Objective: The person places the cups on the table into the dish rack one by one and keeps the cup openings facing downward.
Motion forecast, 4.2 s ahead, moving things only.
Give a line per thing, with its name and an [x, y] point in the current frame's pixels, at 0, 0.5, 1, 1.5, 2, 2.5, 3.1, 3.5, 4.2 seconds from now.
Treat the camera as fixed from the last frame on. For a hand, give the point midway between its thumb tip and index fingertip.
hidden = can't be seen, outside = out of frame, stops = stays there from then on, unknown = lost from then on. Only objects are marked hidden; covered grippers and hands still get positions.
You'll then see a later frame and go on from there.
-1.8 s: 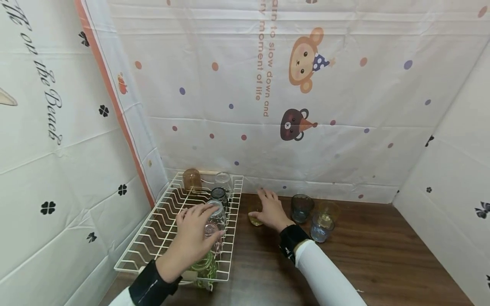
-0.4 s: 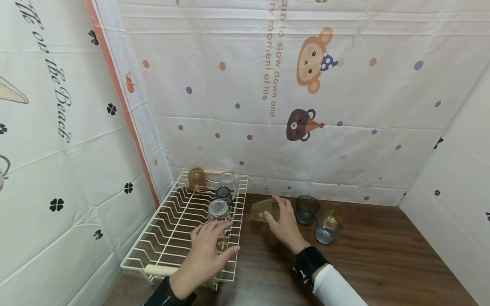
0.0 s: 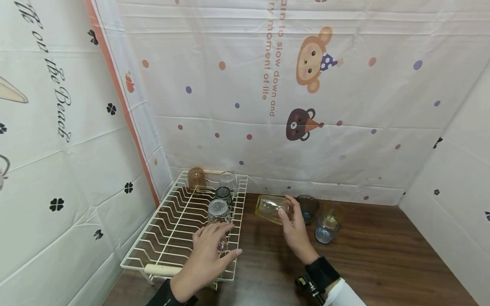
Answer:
yellow glass cup: [273, 209] [275, 212] [278, 219] [267, 227] [265, 234] [256, 233] [232, 217] [208, 201] [192, 192]
left hand: [238, 241] [241, 241] [243, 238] [259, 224] [268, 229] [259, 227] [234, 211] [208, 196] [192, 184]
right hand: [285, 203] [288, 207] [287, 213] [275, 220] [269, 229] [268, 225] [274, 225] [284, 226] [298, 229]

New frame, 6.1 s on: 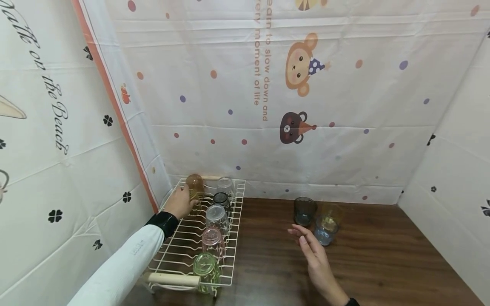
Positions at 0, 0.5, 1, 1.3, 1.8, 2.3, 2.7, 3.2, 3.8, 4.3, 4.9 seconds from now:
blue glass cup: [325, 231] [325, 231] [325, 231] [325, 231] [324, 228] [323, 229] [322, 227] [323, 228] [322, 229] [316, 233] [292, 217]
left hand: [191, 194] [191, 193] [194, 196] [197, 195] [210, 200] [223, 214] [225, 220] [224, 224] [225, 225] stops
right hand: [300, 233] [302, 232] [312, 224] [323, 222] [330, 227] [329, 228] [324, 238] [324, 240] [323, 242] [320, 240] [305, 228]

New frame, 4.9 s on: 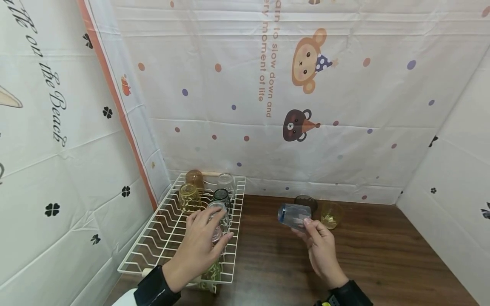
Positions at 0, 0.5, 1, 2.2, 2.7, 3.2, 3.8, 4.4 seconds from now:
blue glass cup: [295, 216] [295, 210] [291, 212] [265, 227] [245, 216] [206, 208] [187, 213] [184, 214]
left hand: [230, 226] [237, 229] [252, 219] [274, 223] [252, 214] [210, 201] [189, 208] [184, 214]
right hand: [307, 227] [309, 214] [307, 215] [280, 227] [277, 220] [288, 204] [300, 203] [301, 204]

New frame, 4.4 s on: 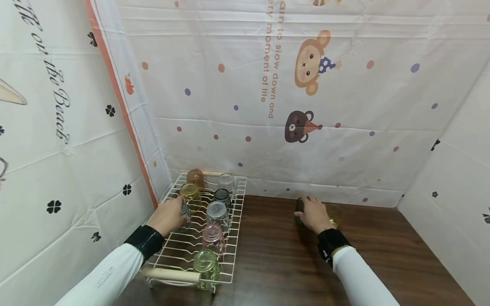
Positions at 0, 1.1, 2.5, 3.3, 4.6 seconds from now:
dark gray glass cup: [301, 209] [304, 210] [299, 215] [313, 221] [288, 230]
left hand: [185, 213] [184, 212] [186, 203] [197, 213] [275, 217]
right hand: [301, 205] [301, 206] [298, 208] [303, 208] [282, 217]

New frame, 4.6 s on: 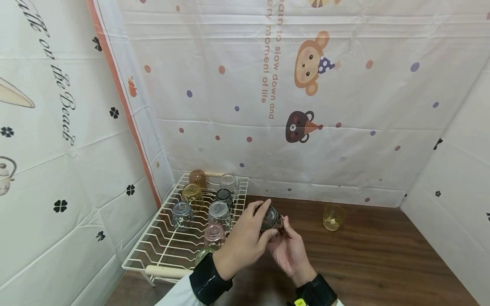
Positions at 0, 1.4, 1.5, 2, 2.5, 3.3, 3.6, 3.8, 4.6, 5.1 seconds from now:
dark gray glass cup: [271, 219] [238, 219] [229, 217] [190, 216] [177, 225] [179, 228] [179, 228] [179, 228] [177, 229] [176, 231]
pale yellow glass cup: [333, 218] [333, 218] [333, 218] [333, 218] [333, 218] [328, 223] [329, 224] [329, 225] [328, 225] [314, 209]
left hand: [275, 216] [241, 213] [232, 211] [191, 208] [178, 217] [178, 224] [177, 224] [177, 224] [176, 222] [173, 217]
right hand: [282, 216] [308, 198] [315, 193] [333, 194] [331, 206] [332, 215] [331, 216] [331, 217] [331, 217] [325, 205]

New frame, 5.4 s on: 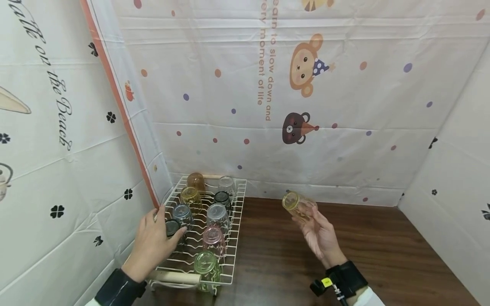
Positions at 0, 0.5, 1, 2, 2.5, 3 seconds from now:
pale yellow glass cup: [298, 207] [285, 209] [261, 228] [237, 227] [179, 233] [154, 246]
left hand: [173, 220] [197, 218] [258, 228] [237, 222] [181, 225] [156, 239]
right hand: [313, 208] [298, 206] [275, 227] [276, 222] [316, 213] [326, 213]

